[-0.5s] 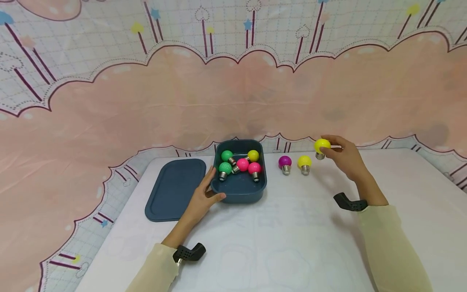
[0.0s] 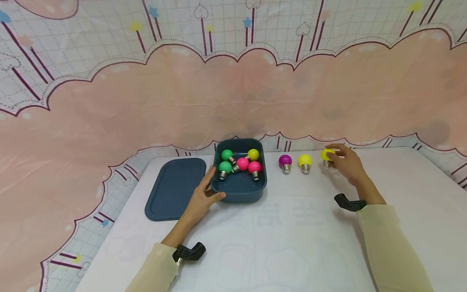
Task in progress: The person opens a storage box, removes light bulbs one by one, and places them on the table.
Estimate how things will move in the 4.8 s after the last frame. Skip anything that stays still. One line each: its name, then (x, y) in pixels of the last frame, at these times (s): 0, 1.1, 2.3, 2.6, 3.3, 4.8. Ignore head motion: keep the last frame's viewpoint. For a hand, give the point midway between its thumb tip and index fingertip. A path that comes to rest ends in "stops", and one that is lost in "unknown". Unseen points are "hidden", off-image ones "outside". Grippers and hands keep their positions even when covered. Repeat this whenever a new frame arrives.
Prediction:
right hand: (321, 149) (315, 157) (318, 153) (315, 144) (267, 144) (240, 163)

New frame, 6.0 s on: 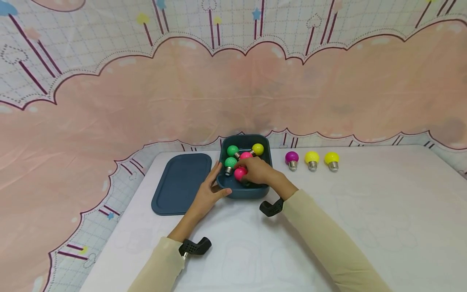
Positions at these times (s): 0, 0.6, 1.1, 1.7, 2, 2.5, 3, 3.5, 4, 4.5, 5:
pink light bulb: (241, 174) (241, 170) (249, 160) (268, 152) (285, 146) (302, 145) (322, 143) (338, 142) (352, 147) (350, 155) (349, 159)
right hand: (232, 174) (231, 169) (241, 159) (261, 150) (278, 144) (295, 143) (315, 139) (332, 136) (346, 141) (343, 150) (342, 154)

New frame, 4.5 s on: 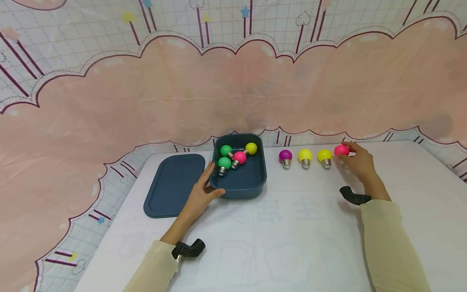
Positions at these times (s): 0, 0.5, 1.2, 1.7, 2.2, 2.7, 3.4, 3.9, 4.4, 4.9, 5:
right hand: (335, 148) (334, 152) (335, 152) (336, 151) (340, 145) (340, 133) (311, 131) (271, 139) (239, 150) (231, 155) (231, 155)

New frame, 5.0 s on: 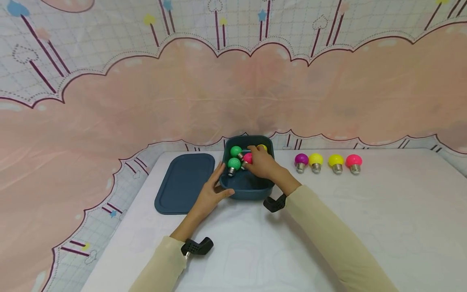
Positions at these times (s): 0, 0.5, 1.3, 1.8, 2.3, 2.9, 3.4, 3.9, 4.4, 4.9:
pink light bulb: (247, 160) (247, 160) (247, 161) (247, 163) (247, 165) (247, 161) (262, 157) (283, 157) (298, 170) (303, 177)
right hand: (241, 156) (240, 155) (240, 160) (239, 163) (238, 165) (238, 161) (252, 157) (273, 157) (290, 167) (296, 174)

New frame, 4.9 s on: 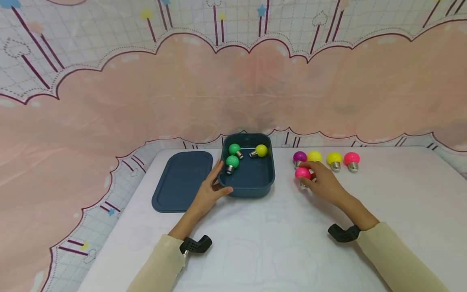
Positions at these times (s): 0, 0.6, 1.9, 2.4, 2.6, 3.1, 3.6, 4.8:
right hand: (295, 172) (293, 174) (293, 174) (297, 164) (289, 160) (260, 152) (235, 158) (225, 166)

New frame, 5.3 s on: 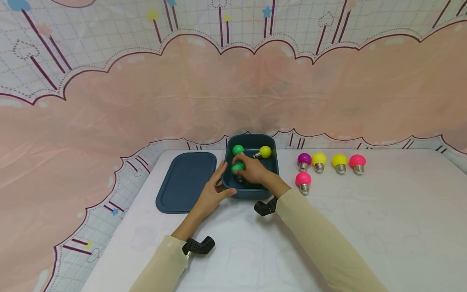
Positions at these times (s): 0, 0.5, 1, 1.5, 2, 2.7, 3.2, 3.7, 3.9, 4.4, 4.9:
green light bulb: (238, 170) (238, 166) (243, 159) (262, 160) (286, 161) (322, 169) (326, 179) (325, 182) stops
right hand: (228, 168) (228, 165) (233, 158) (252, 160) (276, 160) (312, 166) (316, 175) (315, 178) stops

